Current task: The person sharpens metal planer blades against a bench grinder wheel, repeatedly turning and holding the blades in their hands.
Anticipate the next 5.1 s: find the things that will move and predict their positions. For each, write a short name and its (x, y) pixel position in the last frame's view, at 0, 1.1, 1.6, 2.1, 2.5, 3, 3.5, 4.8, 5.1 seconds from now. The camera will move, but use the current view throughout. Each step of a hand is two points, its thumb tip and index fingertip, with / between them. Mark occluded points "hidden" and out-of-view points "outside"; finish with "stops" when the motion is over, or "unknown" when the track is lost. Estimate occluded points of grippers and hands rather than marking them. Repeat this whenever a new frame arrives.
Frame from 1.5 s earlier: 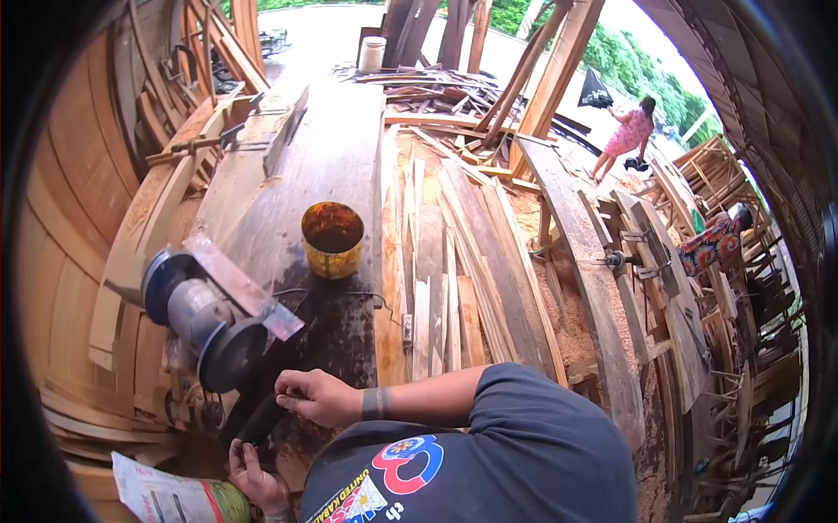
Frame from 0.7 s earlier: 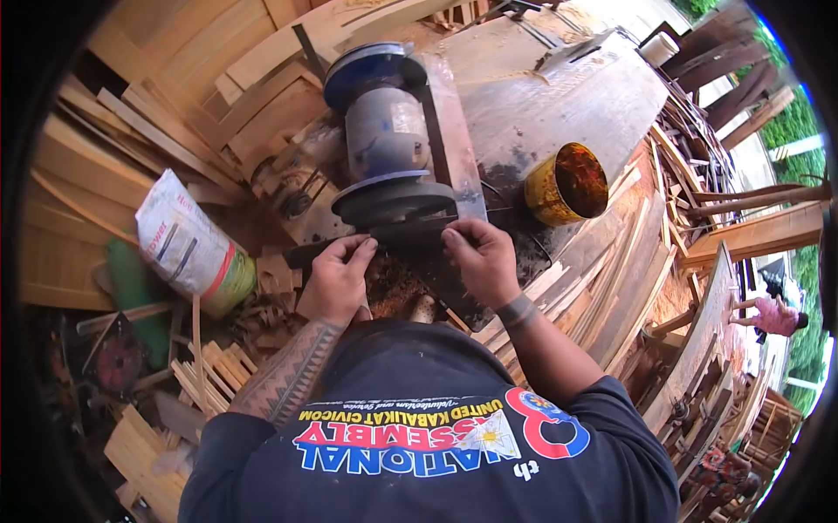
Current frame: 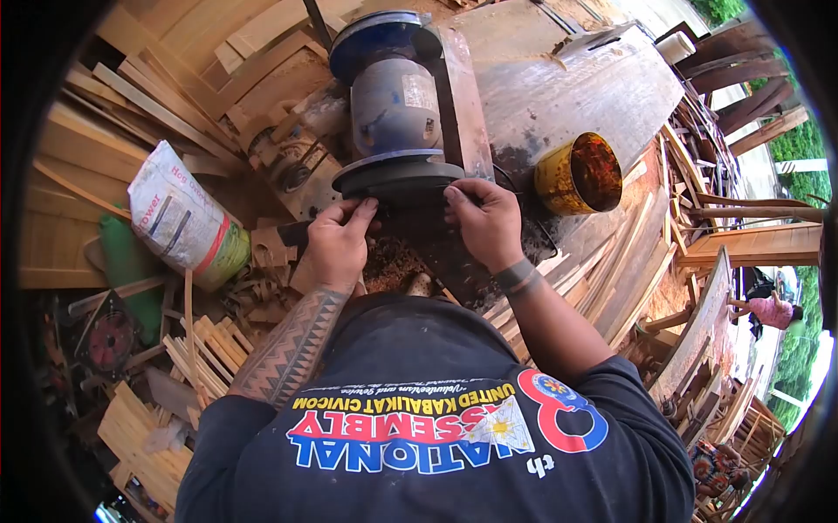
metal planer blades clamped in a holder: (410, 195) (403, 200) (389, 201) (404, 198) (422, 196) (441, 193) (417, 196) (397, 197) (415, 195)
left hand: (369, 199)/(370, 204) (364, 199)/(367, 205) (349, 204)/(352, 207) (364, 199)/(367, 205) (384, 196)/(385, 202) (402, 193)/(401, 200) (379, 195)/(380, 203) (357, 200)/(362, 204) (374, 196)/(377, 201)
right hand: (448, 190)/(448, 191) (441, 189)/(440, 190) (425, 191)/(426, 193) (440, 189)/(439, 189) (459, 187)/(457, 187) (477, 187)/(474, 187) (456, 187)/(454, 188) (436, 189)/(436, 188) (453, 187)/(451, 187)

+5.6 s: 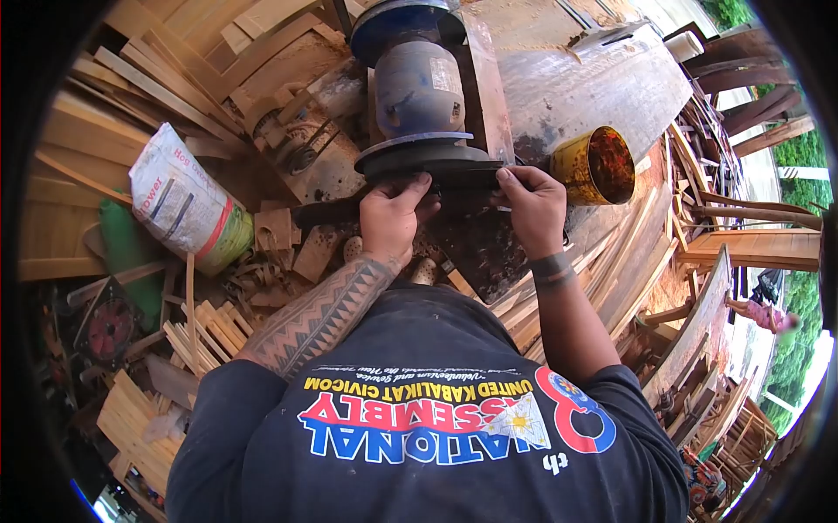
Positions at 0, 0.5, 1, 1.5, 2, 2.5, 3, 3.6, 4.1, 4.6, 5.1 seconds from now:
metal planer blades clamped in a holder: (463, 177) (435, 178) (411, 180) (419, 178) (454, 179) (520, 289) (543, 311) (544, 317) (538, 322) (530, 319) (531, 315)
left hand: (422, 176)/(421, 178) (393, 178)/(395, 182) (369, 182)/(374, 187) (376, 179)/(378, 185) (412, 185)/(413, 187) (489, 347)/(499, 349) (509, 372)/(521, 379) (507, 379)/(518, 389) (506, 386)/(518, 395) (501, 382)/(508, 388) (499, 378)/(503, 381)
right hand: (500, 171)/(497, 171) (474, 172)/(472, 173) (451, 174)/(449, 176) (459, 172)/(457, 172) (494, 181)/(491, 178) (552, 258)/(546, 240) (576, 273)/(571, 252) (580, 276)/(571, 254) (570, 278)/(563, 258) (563, 279)/(553, 261) (562, 274)/(554, 261)

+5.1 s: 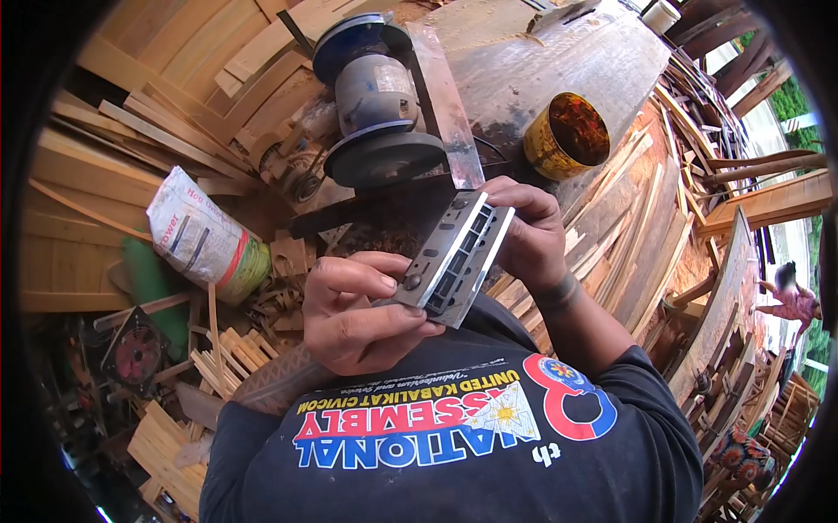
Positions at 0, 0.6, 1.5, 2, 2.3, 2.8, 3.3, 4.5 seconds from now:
metal planer blades clamped in a holder: (456, 258) (454, 256) (403, 187) (390, 172) (389, 168) (411, 165) (414, 164) (383, 170)
left hand: (431, 327)/(415, 318) (425, 322)/(407, 311) (361, 199)/(366, 195) (355, 184)/(356, 185) (354, 177)/(356, 180) (375, 171)/(376, 174) (379, 167)/(381, 172) (347, 176)/(351, 181)
right hand: (495, 219)/(482, 206) (492, 218)/(481, 204) (442, 177)/(441, 177) (425, 159)/(430, 155) (424, 156)/(430, 155) (444, 154)/(449, 154) (448, 153)/(452, 154) (417, 158)/(423, 155)

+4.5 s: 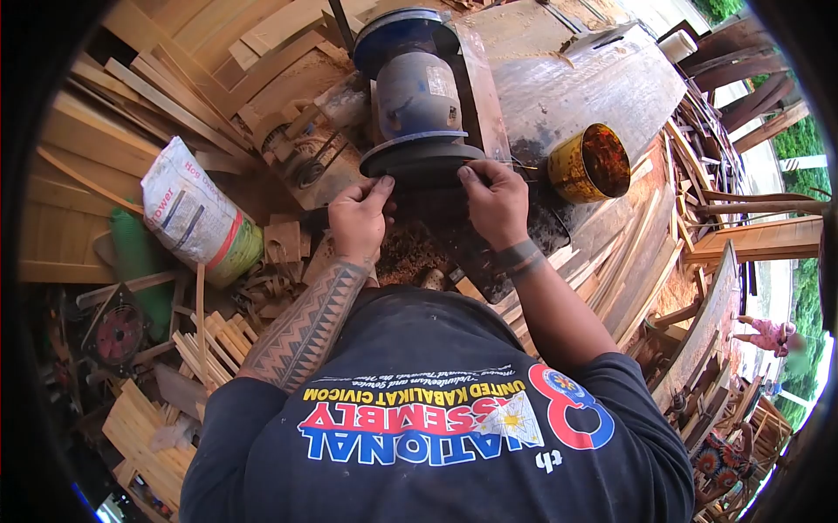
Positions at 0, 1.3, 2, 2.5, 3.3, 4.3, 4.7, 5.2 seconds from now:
metal planer blades clamped in a holder: (426, 177) (454, 173) (424, 176) (408, 179) (453, 174) (473, 171) (445, 175) (420, 177)
left hand: (387, 177)/(388, 182) (418, 173)/(416, 179) (386, 176)/(386, 183) (370, 181)/(372, 186) (416, 171)/(417, 181) (435, 170)/(433, 175) (407, 172)/(407, 181) (382, 178)/(382, 184)
right hand: (464, 170)/(468, 167) (490, 170)/(492, 169) (463, 169)/(465, 170) (449, 171)/(452, 172) (489, 168)/(490, 168) (506, 168)/(506, 166) (480, 168)/(481, 170) (457, 172)/(459, 173)

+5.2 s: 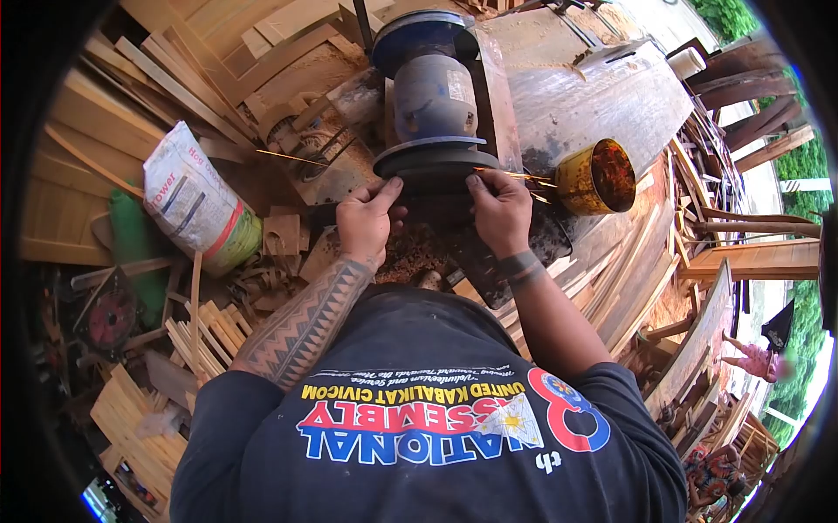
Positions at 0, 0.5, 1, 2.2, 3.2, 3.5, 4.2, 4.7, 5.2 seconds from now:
metal planer blades clamped in a holder: (433, 180) (419, 182) (464, 179) (535, 244) hidden hidden hidden hidden hidden
left hand: (396, 178)/(395, 184) (381, 181)/(380, 186) (428, 175)/(425, 183) (496, 255)/(495, 246) (332, 322)/(329, 316) (369, 311)/(360, 307) (390, 300)/(381, 298) (388, 301)/(378, 300) (382, 304)/(372, 304)
right hand: (471, 178)/(473, 179) (457, 179)/(460, 177) (499, 175)/(497, 175) (557, 265)/(570, 246) (578, 178)/(576, 178) (573, 182)/(569, 182) stops

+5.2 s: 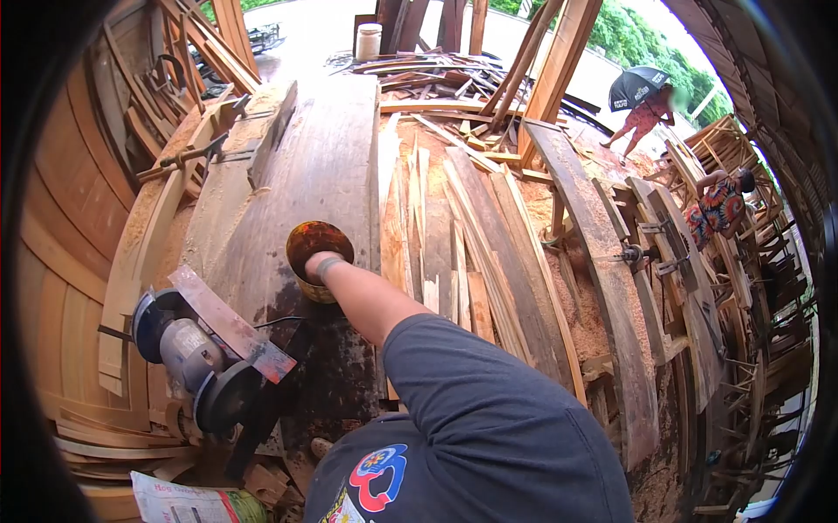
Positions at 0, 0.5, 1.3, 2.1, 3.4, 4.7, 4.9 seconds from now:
metal planer blades clamped in a holder: hidden hidden (310, 235) (314, 259) (234, 479) (245, 502) (245, 509)
left hand: (311, 483)/(310, 487) (311, 493)/(310, 498) (316, 522)/outside (313, 518)/(311, 522) (240, 504)/(220, 479) outside/(225, 507) outside/(225, 515)
right hand: (313, 279)/(314, 279) (313, 280)/(315, 278) (307, 245)/(316, 224) (308, 267)/(318, 244) (247, 488)/(229, 463) (256, 509)/(228, 492) (252, 508)/(221, 495)

